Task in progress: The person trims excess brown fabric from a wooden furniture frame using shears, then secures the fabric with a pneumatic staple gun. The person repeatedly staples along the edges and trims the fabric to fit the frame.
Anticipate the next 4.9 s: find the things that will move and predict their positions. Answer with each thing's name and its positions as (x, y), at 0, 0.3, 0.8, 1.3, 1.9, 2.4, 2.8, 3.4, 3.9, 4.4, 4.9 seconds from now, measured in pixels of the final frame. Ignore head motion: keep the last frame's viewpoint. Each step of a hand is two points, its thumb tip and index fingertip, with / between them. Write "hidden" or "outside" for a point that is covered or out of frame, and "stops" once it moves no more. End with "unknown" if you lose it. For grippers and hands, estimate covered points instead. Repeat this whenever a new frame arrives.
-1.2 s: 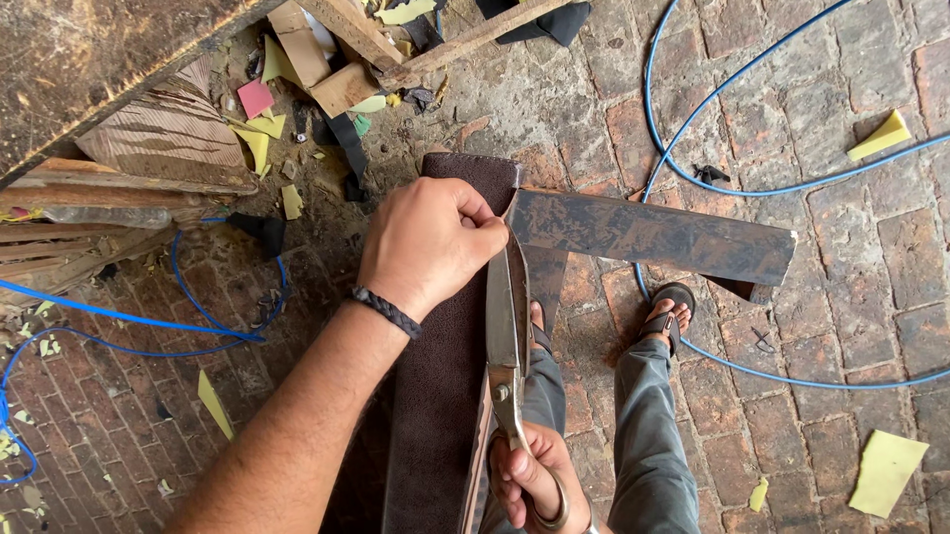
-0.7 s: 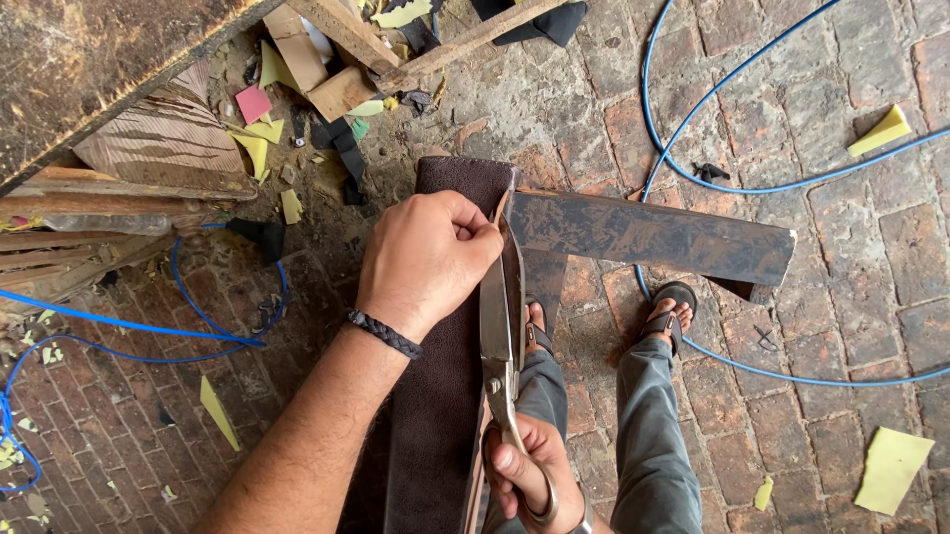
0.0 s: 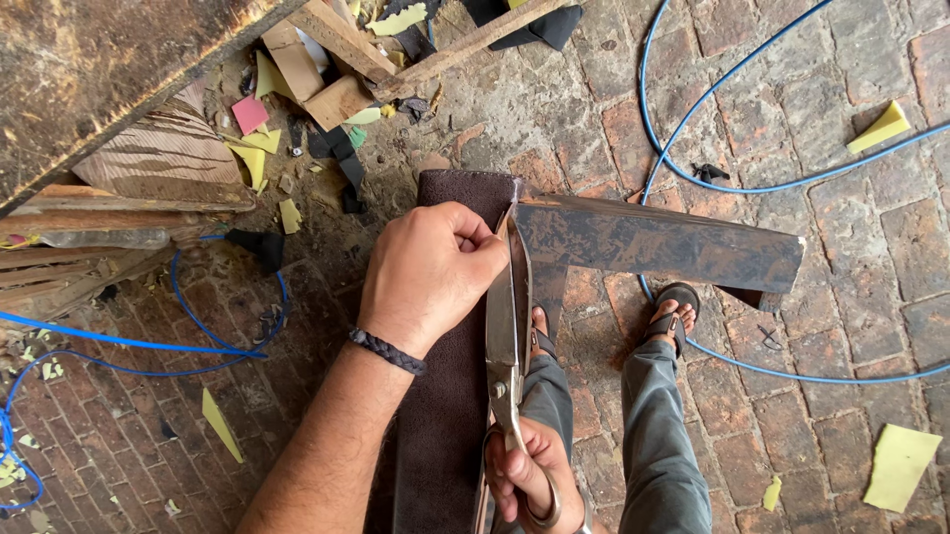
large metal shears: (503, 378) (504, 374) (502, 372) (616, 308) outside outside stops
blue pneumatic staple gun: hidden hidden hidden hidden outside outside outside (486, 232) (488, 233) (499, 229) (516, 239)
left hand: (500, 244)/(487, 250) (499, 246)/(485, 252) (497, 248)/(482, 253) (376, 212)/(373, 204) (403, 220)/(398, 182) (496, 239)/(464, 173) (517, 266)/(435, 210) (510, 294)/(454, 225) (497, 294)/(459, 226) (495, 292)/(459, 227) (508, 300)/(464, 241)
right hand: (515, 451)/(509, 469) (514, 444)/(510, 465) (523, 444)/(507, 463) (598, 398)/(610, 388) outside outside outside (588, 277)/(628, 263) (600, 278)/(633, 271) (618, 273)/(633, 261) (647, 303)/(634, 280)

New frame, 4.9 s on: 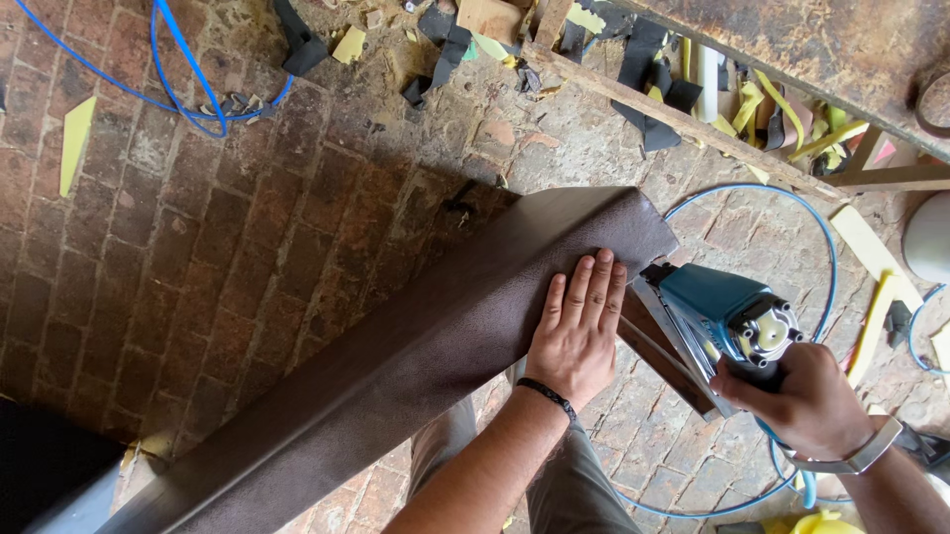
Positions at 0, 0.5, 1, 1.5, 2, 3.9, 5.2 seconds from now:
large metal shears: (937, 101) (937, 101) (937, 101) (937, 101) (937, 101) outside outside
blue pneumatic staple gun: (724, 323) (726, 323) (725, 313) (814, 320) outside outside hidden
left hand: (601, 329)/(616, 269) (605, 329)/(619, 269) (606, 328)/(618, 269) (604, 329)/(624, 268) (597, 315)/(637, 251) (572, 349)/(572, 287) outside
right hand: (714, 400)/(715, 381) (724, 392)/(737, 384) (719, 376)/(733, 368) (785, 386)/(787, 380) (890, 371)/(911, 327) (887, 119)/(867, 114) outside

